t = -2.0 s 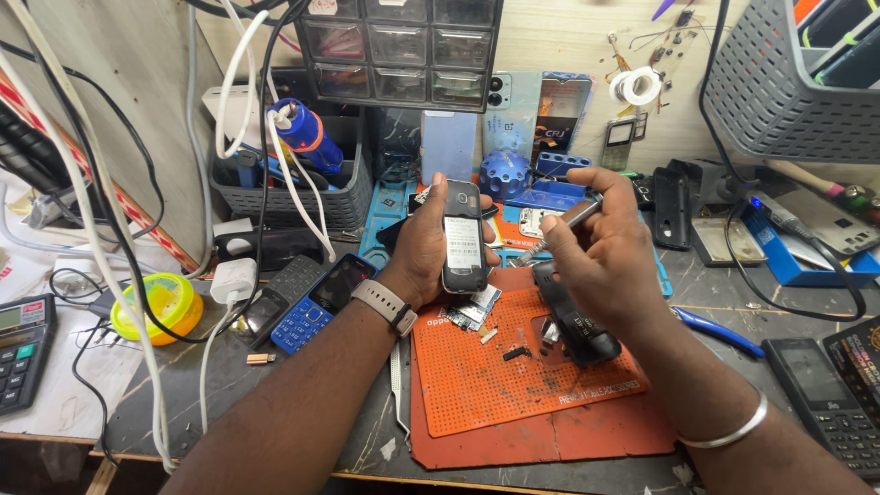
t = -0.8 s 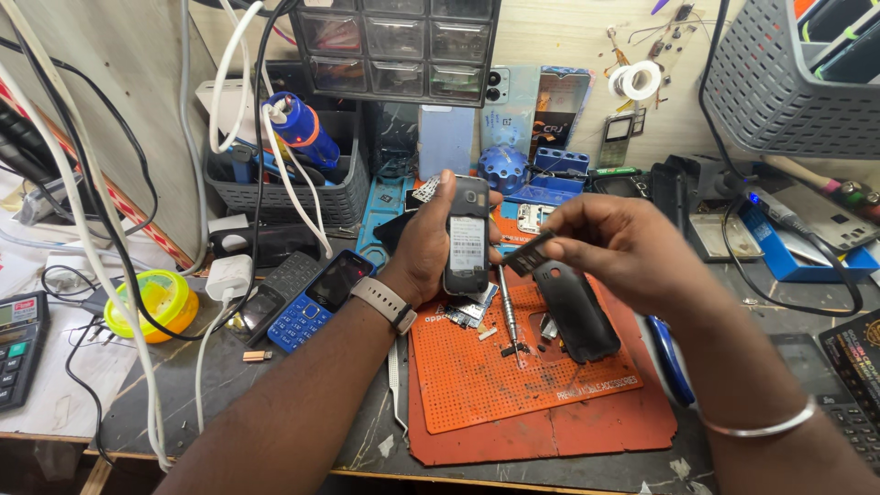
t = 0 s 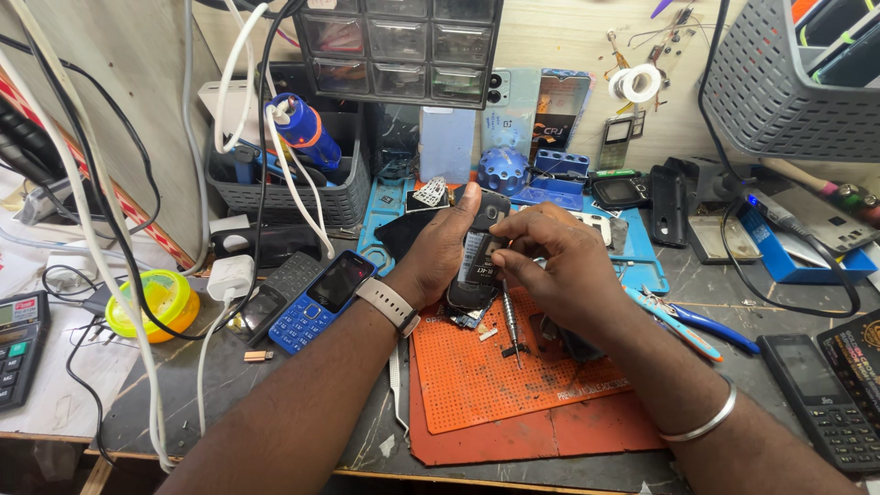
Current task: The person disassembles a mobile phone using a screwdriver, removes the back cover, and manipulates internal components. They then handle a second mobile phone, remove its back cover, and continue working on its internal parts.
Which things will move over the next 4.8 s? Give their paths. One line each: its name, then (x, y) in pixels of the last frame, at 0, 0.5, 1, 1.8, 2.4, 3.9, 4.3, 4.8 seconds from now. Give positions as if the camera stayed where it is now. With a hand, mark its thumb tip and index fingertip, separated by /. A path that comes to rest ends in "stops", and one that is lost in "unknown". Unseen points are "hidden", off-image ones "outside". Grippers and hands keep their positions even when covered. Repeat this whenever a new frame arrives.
dark keypad phone: (477, 252) (476, 251) (479, 251) (475, 252) (461, 236) (467, 242) (459, 237) (467, 238)
black phone battery: (483, 258) (484, 259) (488, 259) (480, 258) (465, 241) hidden hidden hidden
dark grey phone back cover: (579, 337) (579, 337) (579, 337) (579, 337) (579, 337) (481, 232) (471, 232) (469, 234)
left hand: (468, 183)/(504, 228) (467, 181)/(510, 219) (468, 182)/(507, 223) (465, 183)/(504, 223) (437, 173)/(488, 204) (452, 191)/(478, 197) (416, 169)/(478, 191) (478, 203)/(484, 191)
right hand: (497, 258)/(496, 236) (506, 245)/(499, 242) (511, 243)/(501, 243) (494, 267)/(493, 239) (473, 293)/(470, 262) (468, 262)/(486, 218) (467, 304)/(470, 221) (470, 278)/(488, 251)

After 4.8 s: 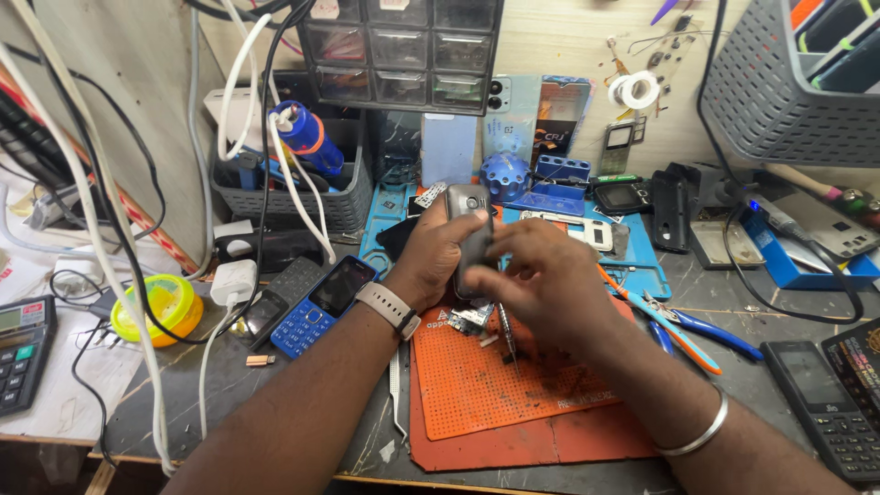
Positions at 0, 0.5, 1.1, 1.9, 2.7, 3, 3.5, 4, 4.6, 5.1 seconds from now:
dark keypad phone: (469, 243) (476, 239) (489, 233) (502, 225) (521, 199) (501, 204) (510, 237) outside hidden hidden
dark grey phone back cover: (470, 241) (475, 239) (490, 233) (504, 225) (525, 199) (504, 204) hidden hidden hidden hidden
cardboard box with holographic flap: (855, 364) (855, 364) (855, 364) (855, 364) (855, 364) (855, 364) (855, 364) (855, 364) (855, 364) outside
left hand: (481, 209)/(487, 197) (480, 203)/(486, 191) (465, 187)/(489, 200) (487, 208)/(496, 230) (505, 239)/(502, 237) (499, 227)/(503, 220) (494, 208)/(503, 223) (487, 199)/(515, 236) (472, 197)/(497, 228) (476, 200)/(501, 236)
right hand: (472, 284)/(490, 257) (491, 270)/(489, 263) (502, 266)/(498, 264) (520, 245)/(511, 250) (521, 239)/(520, 227) (498, 254)/(508, 222) (524, 263)/(537, 252) outside outside outside

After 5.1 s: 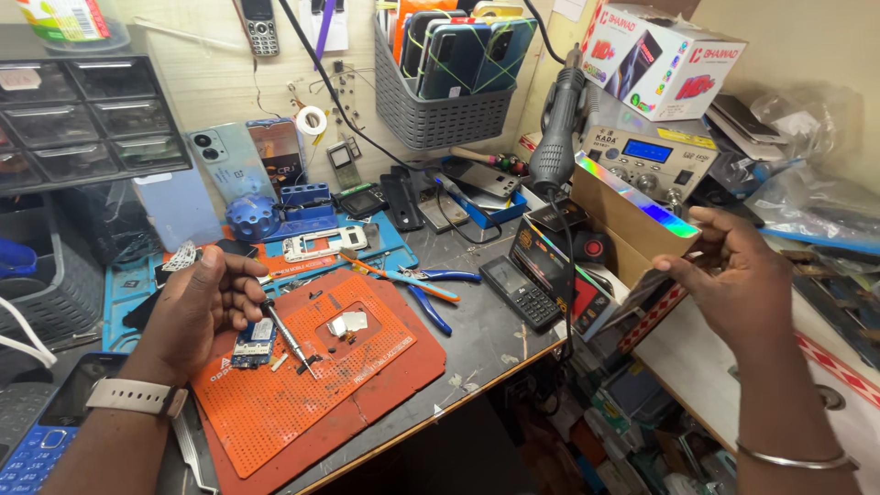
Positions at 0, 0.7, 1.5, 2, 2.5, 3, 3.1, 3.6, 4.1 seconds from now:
cardboard box with holographic flap: (598, 254) (595, 258) (593, 260) (598, 260) (597, 261) (575, 270) (577, 272) (577, 271) (584, 266)
left hand: (208, 250)/(256, 273) (225, 256)/(263, 276) (231, 258)/(266, 278) (233, 257)/(267, 279) (234, 259)/(269, 278) stops
right hand: (661, 261)/(693, 217) (677, 238)/(694, 235) (663, 256)/(680, 249) (681, 243)/(684, 254) (638, 260)/(680, 215) (605, 265)/(612, 249) (592, 289)/(608, 254) (606, 285)/(611, 240) (570, 326)/(577, 262)

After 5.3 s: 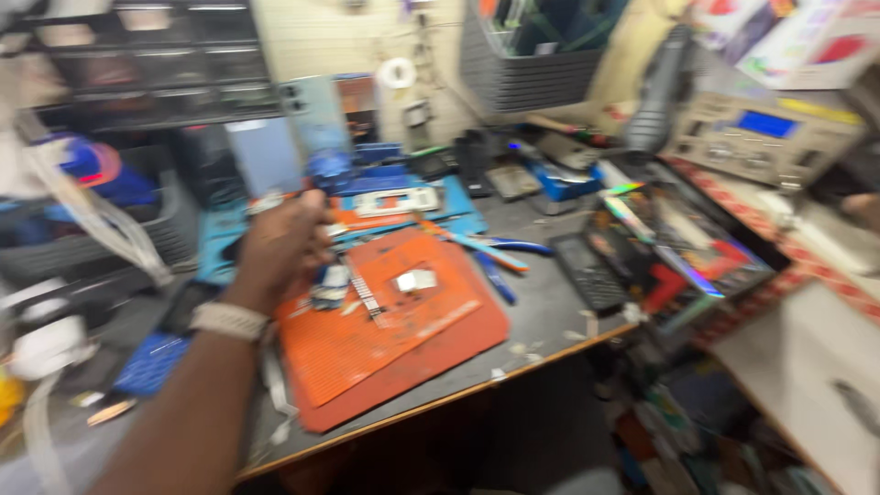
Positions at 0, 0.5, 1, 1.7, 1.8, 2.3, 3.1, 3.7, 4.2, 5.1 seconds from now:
black smartphone: hidden hidden (488, 255) (258, 214) (266, 221) (304, 241) (306, 249) (309, 256) (312, 261) (310, 272)
left hand: (314, 199)/(331, 220) (300, 196)/(322, 222) (305, 223)/(331, 222) (216, 175)/(301, 192) (232, 180)/(314, 197) (295, 201)/(339, 223) (311, 206)/(350, 231) (318, 213)/(341, 250) (322, 218)/(360, 228) (316, 214)/(337, 244)

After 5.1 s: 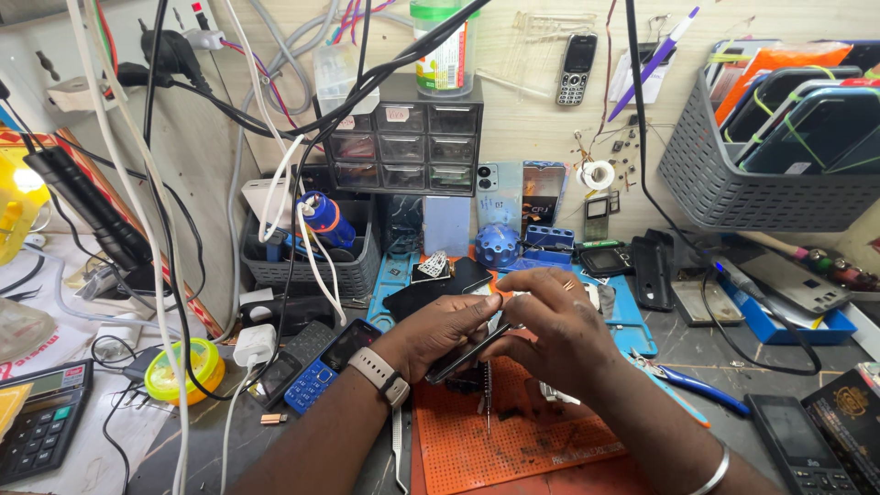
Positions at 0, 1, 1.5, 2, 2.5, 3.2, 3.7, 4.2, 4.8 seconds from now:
black smartphone: (477, 348) (474, 351) (491, 346) (494, 345) (496, 336) (491, 345) (497, 347) (492, 344) (469, 353)
left hand: (495, 293)/(505, 324) (487, 276)/(523, 313) (487, 288)/(515, 326) (491, 285)/(519, 326) (491, 284)/(518, 313) (493, 285)/(507, 336) (496, 287)/(518, 337) (491, 283)/(518, 319) (490, 298)/(502, 317)
right hand: (483, 354)/(510, 319) (462, 363)/(469, 346) (469, 375)/(474, 374) (452, 394)/(470, 383) (713, 357)/(781, 281) (727, 364)/(771, 293) (732, 369)/(774, 290) (671, 441)/(689, 291) (492, 354)/(496, 336)

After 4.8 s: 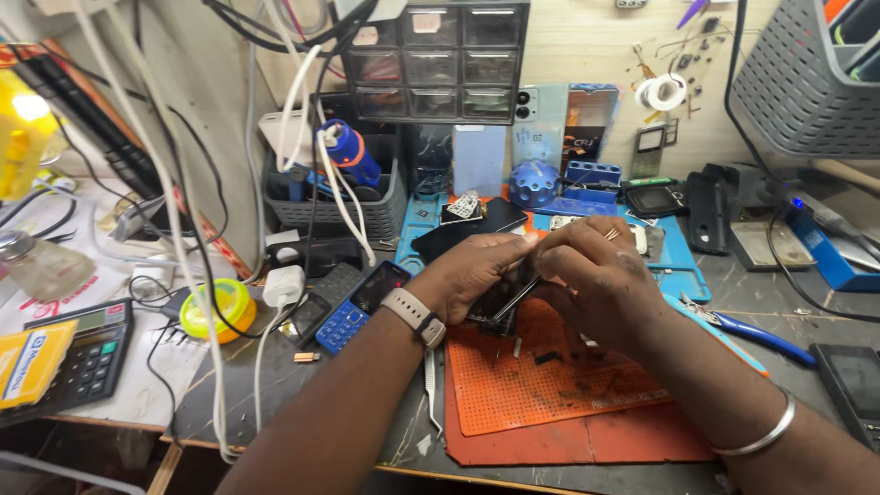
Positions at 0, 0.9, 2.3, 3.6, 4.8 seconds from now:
black smartphone: (512, 292) (545, 264) (564, 243) (553, 263) (560, 260)
left hand: (536, 233)/(547, 255) (494, 196)/(532, 242) (540, 250)/(547, 232) (527, 241)/(529, 212) (535, 256)/(514, 240)
right hand: (539, 292)/(545, 271) (583, 272)/(596, 261) (569, 257)/(621, 232) (559, 297)/(557, 266) (460, 357)/(485, 278)

